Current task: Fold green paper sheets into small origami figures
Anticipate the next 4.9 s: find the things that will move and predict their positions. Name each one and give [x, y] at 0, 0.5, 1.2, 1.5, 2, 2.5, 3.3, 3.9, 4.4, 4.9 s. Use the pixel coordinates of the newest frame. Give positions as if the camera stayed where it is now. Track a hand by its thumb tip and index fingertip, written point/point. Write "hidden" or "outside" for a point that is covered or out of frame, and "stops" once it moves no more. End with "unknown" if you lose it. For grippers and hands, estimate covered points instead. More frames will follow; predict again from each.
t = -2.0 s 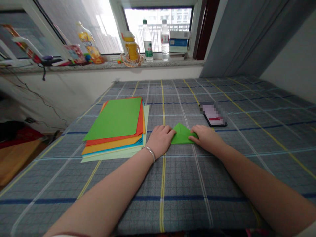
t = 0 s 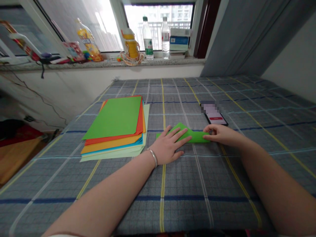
folded green origami paper: [186, 134] [186, 135] [182, 133] [182, 133] [183, 134] [184, 135] [180, 134] [181, 134] [181, 133] [181, 129]
left hand: [184, 153]/[191, 138] [183, 153]/[190, 138] [181, 142]/[184, 132] stops
right hand: [203, 137]/[204, 136] [207, 144]/[214, 145] [184, 142]/[186, 141] [183, 142]/[185, 141] [185, 141]/[189, 136] [195, 141]/[196, 133] [205, 141]/[206, 134] [199, 141]/[195, 132] [189, 142]/[186, 140] [187, 135]/[186, 137]

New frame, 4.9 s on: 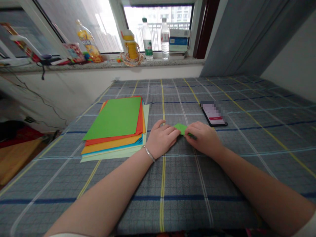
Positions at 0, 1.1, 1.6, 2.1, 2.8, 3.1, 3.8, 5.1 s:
folded green origami paper: [181, 129] [180, 127] [180, 126] [180, 130] [180, 129] [182, 127] [186, 125] [185, 121]
left hand: [178, 135]/[177, 135] [170, 129]/[169, 131] [168, 129]/[168, 130] [175, 134]/[175, 135] [170, 132]/[170, 133] [167, 131]/[167, 132] [162, 128]/[162, 129] [166, 128]/[164, 124]
right hand: [187, 135]/[186, 137] [197, 129]/[196, 130] [204, 125]/[203, 126] [185, 136]/[184, 135] [189, 133]/[187, 134] [193, 129]/[192, 131] [202, 126]/[200, 127] [195, 131]/[194, 127]

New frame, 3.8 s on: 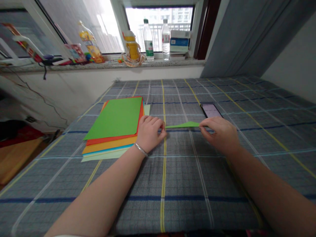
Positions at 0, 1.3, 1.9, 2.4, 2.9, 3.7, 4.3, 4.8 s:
folded green origami paper: [187, 125] [186, 122] [188, 125] [188, 130] stops
left hand: [163, 129]/[163, 129] [167, 128]/[165, 124] [170, 139]/[175, 137] [176, 145]/[175, 141] [173, 138]/[173, 136] [177, 145]/[178, 136] [177, 148]/[181, 134] [175, 146]/[183, 136]
right hand: [203, 127]/[201, 128] [196, 131]/[195, 128] [195, 130]/[198, 117] [194, 138]/[197, 127] [193, 138]/[193, 130] [190, 144]/[185, 138] [189, 144]/[187, 139] [190, 143]/[187, 136]

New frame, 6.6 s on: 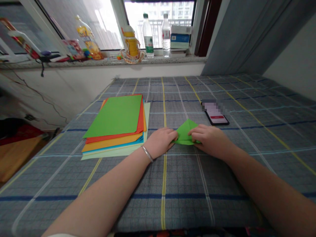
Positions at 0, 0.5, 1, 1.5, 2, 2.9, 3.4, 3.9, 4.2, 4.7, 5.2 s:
folded green origami paper: [186, 132] [185, 132] [185, 130] [184, 129] [184, 129] [185, 128] [189, 132] [190, 132] [192, 130] [198, 133] [197, 134]
left hand: [174, 141]/[175, 141] [165, 144]/[169, 143] [173, 140]/[168, 140] [173, 139]/[170, 138] [171, 140]/[168, 138] [178, 138]/[178, 125] [174, 139]/[176, 128] [170, 140]/[174, 130] [172, 136]/[172, 134] [178, 141]/[179, 140] [178, 144]/[178, 142]
right hand: [194, 141]/[194, 142] [188, 145]/[186, 144] [184, 137]/[187, 141] [181, 138]/[184, 136] [181, 138]/[184, 135] [181, 137]/[184, 133] [204, 139]/[201, 128] [212, 137]/[204, 130] [207, 134]/[206, 129] [209, 125]/[206, 123] [209, 125]/[204, 121]

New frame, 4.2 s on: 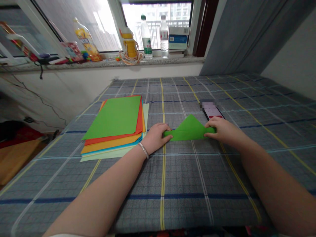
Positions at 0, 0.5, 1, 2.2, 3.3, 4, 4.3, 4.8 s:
folded green origami paper: [190, 130] [196, 133] [195, 134] [185, 129] [189, 124] stops
left hand: [171, 137]/[170, 134] [176, 141]/[178, 141] [176, 144]/[177, 143] [173, 142]/[175, 137] [175, 143]/[176, 132] [179, 147]/[177, 147] [177, 146]/[175, 147] [178, 147]/[178, 147]
right hand: [205, 134]/[204, 129] [207, 125]/[205, 123] [207, 125]/[202, 121] [190, 146]/[184, 138] [182, 140]/[182, 140] [184, 140]/[182, 141] [185, 142]/[182, 145] [187, 143]/[183, 146]

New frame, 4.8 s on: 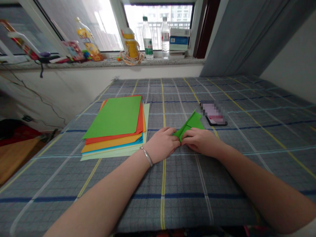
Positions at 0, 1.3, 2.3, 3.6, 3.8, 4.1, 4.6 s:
folded green origami paper: [191, 124] [193, 126] [186, 118] [175, 123] [173, 126] [167, 130] [168, 128]
left hand: [179, 147]/[179, 147] [184, 146]/[188, 142] [175, 139]/[185, 128] [186, 148]/[193, 139] [190, 157]/[199, 153] [189, 151]/[192, 148] [180, 145]/[186, 140]
right hand: [188, 143]/[184, 146] [197, 132]/[197, 128] [198, 123]/[193, 122] [189, 131]/[189, 124] [188, 131]/[188, 126] [187, 137]/[182, 134] [192, 141]/[188, 140]

